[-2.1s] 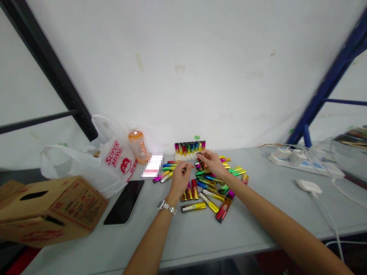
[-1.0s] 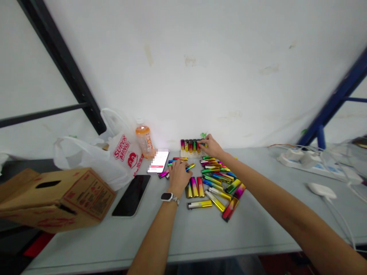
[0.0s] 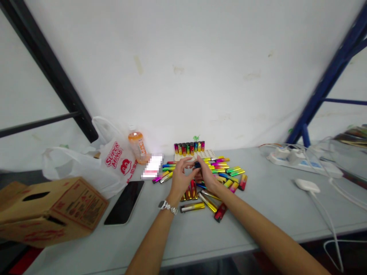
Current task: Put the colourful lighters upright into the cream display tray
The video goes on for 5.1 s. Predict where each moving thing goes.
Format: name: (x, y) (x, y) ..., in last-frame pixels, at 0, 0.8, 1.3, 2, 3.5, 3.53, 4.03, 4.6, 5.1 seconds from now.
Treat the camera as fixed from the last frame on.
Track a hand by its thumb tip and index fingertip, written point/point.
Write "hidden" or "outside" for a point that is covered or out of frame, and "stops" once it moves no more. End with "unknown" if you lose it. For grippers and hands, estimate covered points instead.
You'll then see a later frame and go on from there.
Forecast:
blue and gold lighter: (197, 165) (197, 166) (198, 162) (187, 151) stops
red and gold lighter: (194, 189) (194, 189) (194, 189) (194, 189) (188, 181) (188, 181) (187, 174) (199, 163) (204, 166)
left hand: (197, 169)/(191, 159) (191, 165)/(191, 167) (190, 167)/(191, 169) (188, 176)/(187, 175) (181, 168)/(182, 170) (181, 168)/(182, 170) (179, 169)/(181, 170) (187, 170)/(188, 173) (189, 170)/(190, 173)
right hand: (197, 155)/(194, 169) (197, 162)/(199, 170) (197, 154)/(193, 156) (186, 149)/(185, 148) (184, 174)/(191, 171) (183, 174)/(191, 172) (184, 176)/(191, 174) (198, 157)/(195, 165) (204, 155)/(201, 169)

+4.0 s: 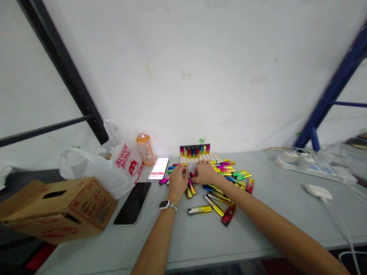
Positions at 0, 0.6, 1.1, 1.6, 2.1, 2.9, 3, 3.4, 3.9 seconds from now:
red and gold lighter: (193, 176) (207, 166) (211, 169) (208, 168) (199, 154) stops
magenta and gold lighter: (192, 188) (192, 188) (192, 188) (192, 188) (192, 188) (196, 182) (196, 181) (195, 175) (207, 163)
left hand: (186, 171)/(188, 173) (194, 173)/(195, 175) (196, 173)/(197, 176) (197, 174)/(198, 177) (196, 172)/(198, 174) (196, 175)/(191, 179) (195, 175)/(192, 178) (190, 173)/(190, 175) (187, 166)/(191, 170)
right hand: (191, 179)/(197, 176) (206, 159)/(202, 167) (211, 158)/(209, 172) (206, 160)/(204, 165) (198, 153)/(197, 151) (200, 156)/(198, 150) (200, 162)/(199, 155) (193, 176)/(198, 176) (201, 161)/(203, 160)

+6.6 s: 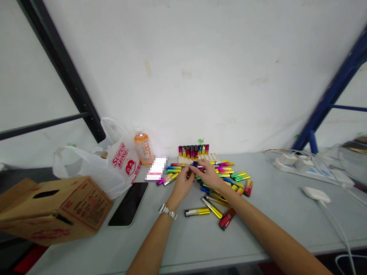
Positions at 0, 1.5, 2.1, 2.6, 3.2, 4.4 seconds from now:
blue and gold lighter: (193, 167) (212, 169) (202, 157) (198, 154) hidden hidden
silver and gold lighter: (197, 212) (197, 212) (196, 195) (193, 177) (187, 171) (214, 170)
left hand: (197, 171)/(197, 170) (202, 182)/(198, 185) (201, 200)/(198, 197) (197, 178)/(195, 181) (194, 172)/(190, 165) (206, 176)/(206, 176)
right hand: (192, 166)/(192, 167) (212, 158)/(207, 171) (200, 158)/(200, 153) (197, 155)/(195, 153) (200, 158)/(198, 153) (215, 161)/(213, 174)

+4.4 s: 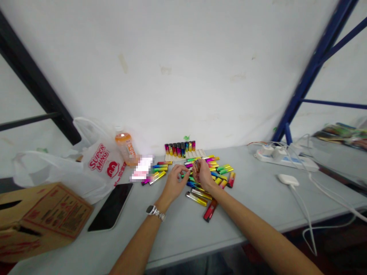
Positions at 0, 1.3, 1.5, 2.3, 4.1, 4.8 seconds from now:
silver and gold lighter: (197, 167) (198, 145) stops
green and gold lighter: (183, 175) (182, 167) (182, 163) (187, 160) (205, 164) (206, 152)
left hand: (189, 172)/(190, 173) (190, 168)/(186, 171) (188, 163)/(186, 165) (188, 163)/(190, 158) (193, 173)/(193, 174) (192, 175)/(193, 173)
right hand: (197, 157)/(196, 171) (198, 145)/(197, 144) (196, 143)/(195, 143) (197, 149)/(198, 143) (206, 156)/(203, 168) (201, 151)/(202, 151)

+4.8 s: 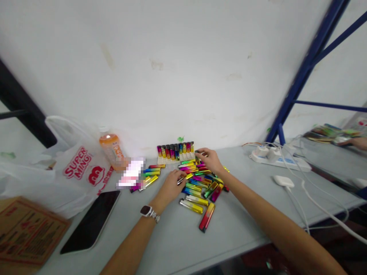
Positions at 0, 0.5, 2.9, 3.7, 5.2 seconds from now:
green and gold lighter: (201, 154) (197, 146) stops
silver and gold lighter: (184, 179) (184, 178) (196, 170) (181, 149) hidden
pink and gold lighter: hidden (189, 171) (189, 171) (185, 176) (181, 169)
left hand: (186, 179)/(188, 177) (185, 178)/(187, 177) (185, 178)/(188, 173) (183, 179)/(188, 174) (184, 172)/(183, 163)
right hand: (196, 153)/(197, 153) (199, 146)/(197, 145) (198, 158)/(192, 170) (182, 148)/(181, 144) (183, 162)/(186, 174)

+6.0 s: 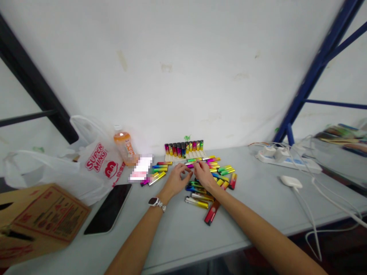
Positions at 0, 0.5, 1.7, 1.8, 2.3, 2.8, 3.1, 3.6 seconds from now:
pink and gold lighter: (193, 165) (195, 155) (190, 147) stops
left hand: (192, 173)/(192, 174) (190, 173)/(191, 175) (187, 171)/(191, 166) (188, 170)/(191, 166) (190, 167)/(189, 166) (187, 171)/(186, 161) (187, 171)/(188, 169) (189, 172)/(189, 171)
right hand: (192, 161)/(194, 169) (192, 153)/(191, 154) (191, 145)/(191, 146) (191, 145)/(190, 146) (190, 151)/(189, 152) (189, 162)/(192, 172) (193, 165)/(195, 172) (192, 164)/(193, 171)

